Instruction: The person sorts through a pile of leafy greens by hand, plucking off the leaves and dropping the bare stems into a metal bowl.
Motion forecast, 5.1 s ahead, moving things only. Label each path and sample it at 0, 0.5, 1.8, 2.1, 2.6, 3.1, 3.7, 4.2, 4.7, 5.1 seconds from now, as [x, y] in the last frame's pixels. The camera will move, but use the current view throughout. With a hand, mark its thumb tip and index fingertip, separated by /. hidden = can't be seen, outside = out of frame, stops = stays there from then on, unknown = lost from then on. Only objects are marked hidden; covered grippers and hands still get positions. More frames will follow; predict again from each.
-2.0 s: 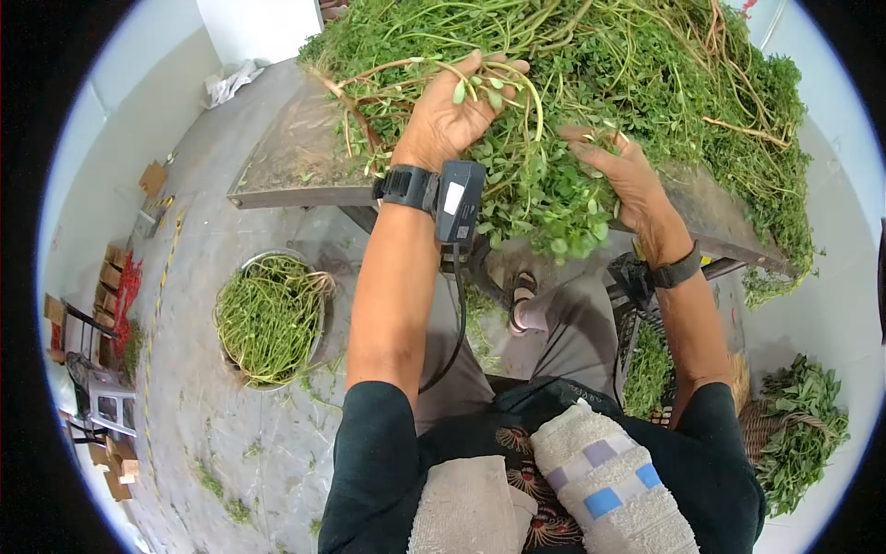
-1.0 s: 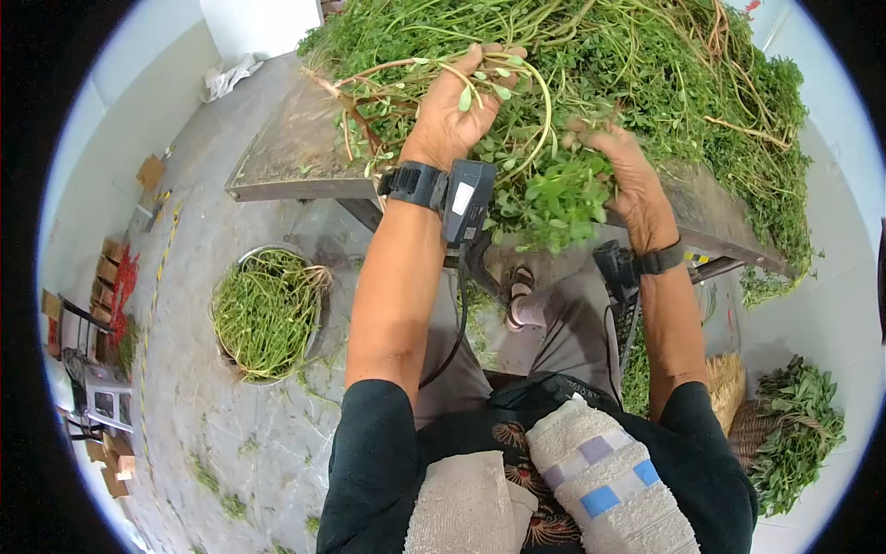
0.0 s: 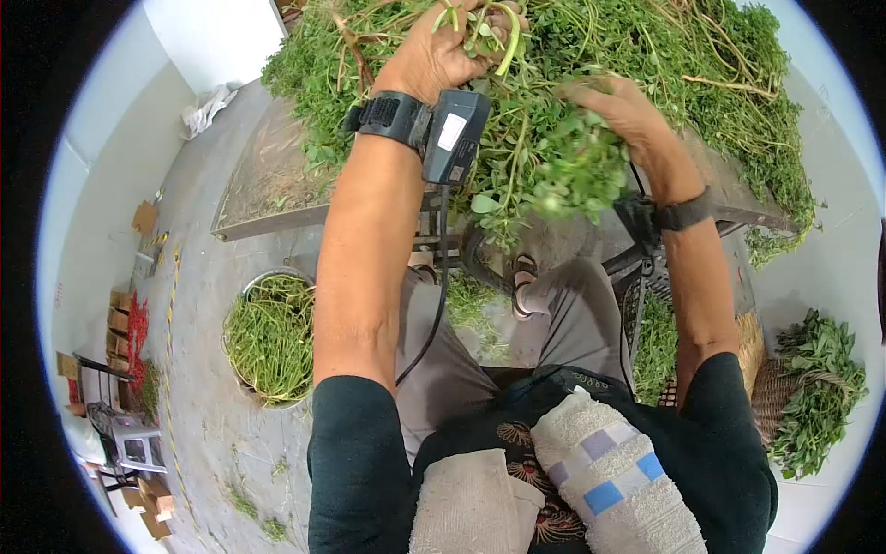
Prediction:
branched purslane plant with reddish stems: [436, 44] [422, 58] [416, 83] [426, 77] [415, 85] [425, 83] [406, 94] [451, 119] [449, 131] [401, 128]
bunch of leafy green sprigs: [576, 163] [529, 159] [537, 174] [535, 167] [533, 170] [531, 165] [638, 200] [730, 298] [660, 337] hidden
left hand: [465, 3]/outside [457, 14]/[477, 31] [481, 80]/[483, 87] [492, 74]/[499, 79] [460, 66]/[471, 73] [483, 68]/[490, 76] [453, 68]/[467, 77] [434, 75]/[454, 79] [438, 91]/[446, 99] [345, 107]/[357, 110]
right hand: [568, 86]/[565, 92] [505, 96]/[511, 101] [508, 97]/[511, 106] [516, 97]/[524, 98] [510, 96]/[508, 98] [518, 101]/[517, 103] [652, 114]/[640, 113] [742, 251]/[746, 257] [703, 319]/[709, 311] [654, 215]/[647, 209]

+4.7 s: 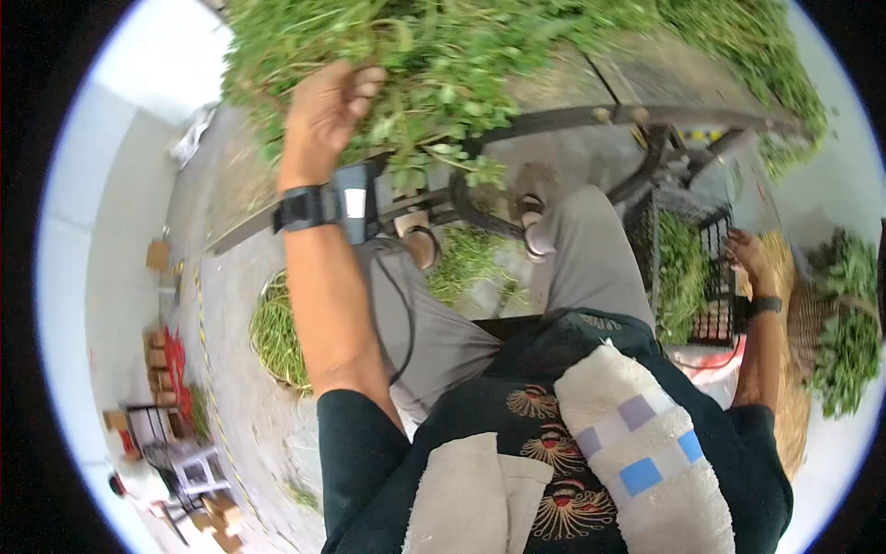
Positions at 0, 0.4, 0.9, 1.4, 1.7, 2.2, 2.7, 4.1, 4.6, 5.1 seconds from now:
branched purslane plant with reddish stems: [377, 90] [329, 103] [306, 97] [298, 85] [283, 80] [293, 75] [288, 80] [301, 79] [299, 86] [304, 93]
bunch of leafy green sprigs: hidden hidden hidden hidden hidden hidden [416, 127] [400, 139] [417, 152] [429, 104]
left hand: [350, 56]/[366, 60] [270, 103]/[285, 101] [297, 107]/[312, 108] [295, 85]/[308, 88] [292, 73]/[307, 75] [302, 68]/[316, 61] [301, 66]/[319, 62] [304, 71]/[317, 76] [290, 77]/[305, 76] [282, 77]/[311, 71]
right hand: [722, 240]/[728, 229] [631, 123]/[623, 119] [362, 87]/[369, 94] [342, 72]/[349, 72] [327, 66]/[336, 67] [358, 70]/[356, 70] [339, 78]/[339, 89] [325, 85]/[343, 94] [351, 112]/[356, 127] [364, 48]/[384, 64]

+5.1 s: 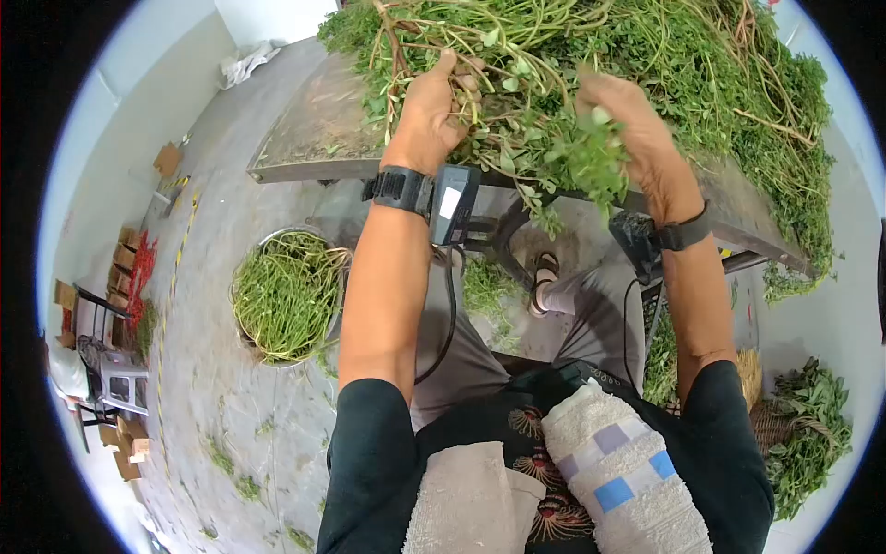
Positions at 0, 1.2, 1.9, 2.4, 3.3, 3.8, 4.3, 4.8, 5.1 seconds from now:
branched purslane plant with reddish stems: [464, 76] [481, 63] [478, 68] [476, 89] [468, 90] [477, 88] [468, 82] [479, 83] [478, 81]
bunch of leafy green sprigs: [592, 155] [559, 150] [564, 133] [611, 162] [570, 178] [555, 193] [615, 137] [546, 196] [550, 168]
left hand: [453, 49]/[481, 61] [460, 66]/[486, 76] [452, 65]/[466, 74] [439, 77]/[457, 87] [436, 73]/[459, 84] [448, 70]/[471, 82] [427, 67]/[449, 80] [443, 63]/[466, 78] [445, 60]/[467, 77]
right hand: [571, 81]/[567, 101] [531, 85]/[526, 84] [555, 63]/[550, 74] [616, 86]/[601, 93] [539, 109]/[539, 115] [536, 141]/[542, 143] [618, 81]/[602, 91] [519, 141]/[523, 141] [555, 121]/[558, 131]

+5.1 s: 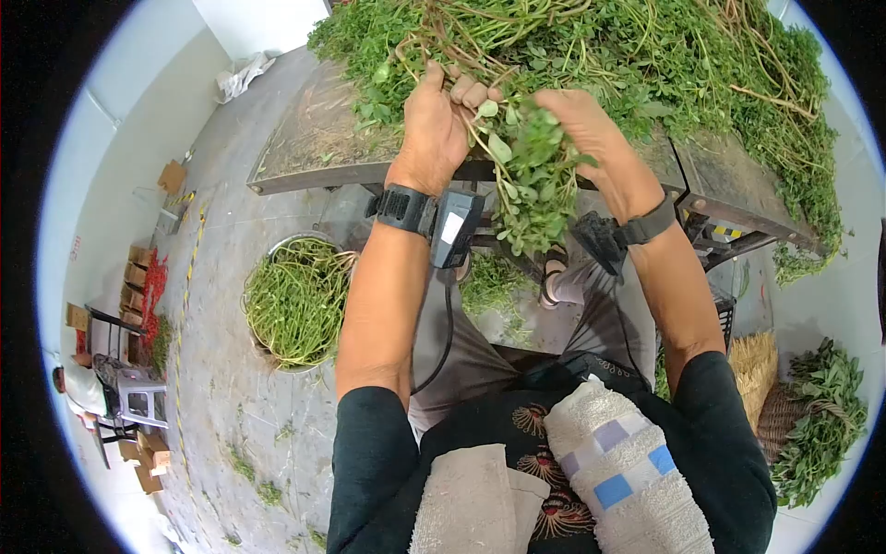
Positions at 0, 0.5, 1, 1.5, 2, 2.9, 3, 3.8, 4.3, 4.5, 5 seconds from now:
branched purslane plant with reddish stems: [461, 78] [450, 80] [442, 85] [448, 85] [443, 80] [437, 67] [434, 68] [438, 69] [444, 68] [450, 68] [461, 62]
bunch of leafy green sprigs: [540, 159] [613, 204] [598, 199] [573, 238] [538, 215] [606, 169] [620, 177] [505, 246] [578, 236] [537, 257] [558, 190]
left hand: [426, 60]/[450, 75] [401, 62]/[417, 73] [397, 65]/[410, 77] [404, 65]/[418, 74] [405, 66]/[418, 78] [391, 66]/[406, 77] [388, 66]/[401, 76] [395, 66]/[415, 80] [396, 68]/[414, 79] [395, 67]/[412, 81] [418, 59]/[428, 76]
right hand: [540, 111]/[545, 121] [598, 129]/[593, 140] [606, 127]/[588, 147] [542, 176]/[534, 189] [542, 157]/[547, 167] [622, 110]/[601, 107] [636, 112]/[618, 111] [495, 181]/[487, 182] [567, 177]/[564, 183] [511, 211]/[528, 211] [568, 131]/[557, 142]

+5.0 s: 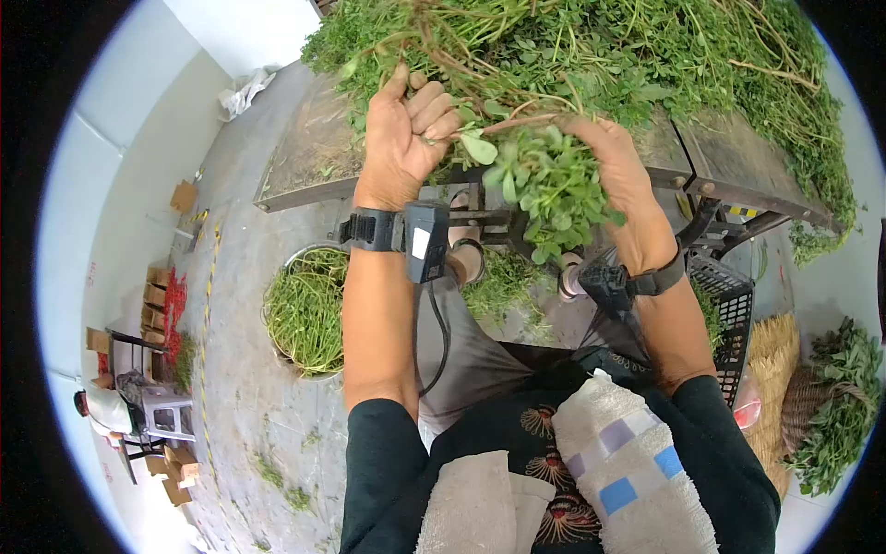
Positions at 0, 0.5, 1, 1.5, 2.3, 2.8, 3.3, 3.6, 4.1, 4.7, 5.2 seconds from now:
branched purslane plant with reddish stems: [440, 66] [435, 61] [374, 60] [344, 70] [370, 71] [377, 78] [386, 79] [398, 80] [391, 79] [394, 64] [290, 88]
bunch of leafy green sprigs: [554, 187] [542, 217] [636, 161] [619, 177] [585, 214] [575, 227] [547, 221] [511, 234] [510, 230] [509, 214] [503, 195]
left hand: [399, 68]/[410, 85] [388, 69]/[407, 86] [320, 74]/[357, 82] [264, 103]/[298, 126] [296, 91]/[329, 118] [301, 88]/[336, 116] [300, 85]/[329, 117] [307, 81]/[342, 117] [311, 83]/[345, 115] [301, 78]/[346, 103] [213, 136]/[253, 132]
right hand: [558, 125]/[549, 137] [531, 177]/[546, 179] [670, 111]/[641, 105] [644, 120]/[621, 130] [597, 143]/[579, 152] [583, 152]/[565, 165] [550, 156]/[537, 151] [492, 172]/[483, 163] [498, 163]/[487, 160] [500, 155]/[481, 150] [504, 148]/[498, 132]

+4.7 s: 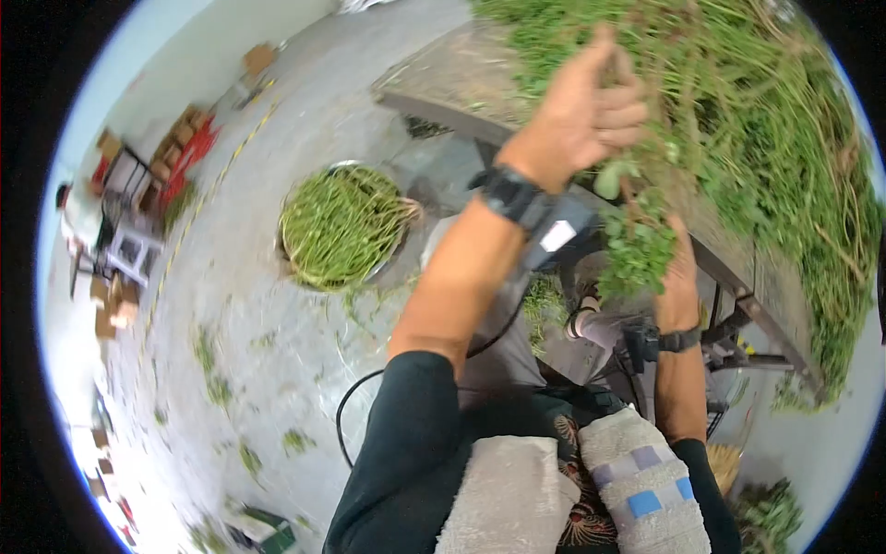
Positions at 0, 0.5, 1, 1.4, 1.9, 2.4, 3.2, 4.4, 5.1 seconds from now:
branched purslane plant with reddish stems: [651, 76] [564, 20] [339, 196] hidden hidden hidden hidden hidden hidden
bunch of leafy green sprigs: [638, 244] [630, 224] [637, 263] [659, 265] [694, 300] [674, 312] [650, 322] [679, 441] [682, 415]
left hand: [591, 23]/[621, 76] outside/[515, 22] [300, 173]/[306, 179] [558, 124]/[561, 130] [700, 289]/[700, 264] [696, 247]/[688, 231] [683, 275]/[703, 272] [473, 117]/[460, 92] [700, 121]/[693, 98]
right hand: [665, 197]/[642, 181] [659, 191]/[652, 174] [669, 222]/[657, 212] [692, 234]/[686, 220] [712, 261]/[709, 251] [689, 275]/[680, 270] [659, 269]/[653, 264] [710, 437]/[725, 439] [702, 416]/[707, 412]

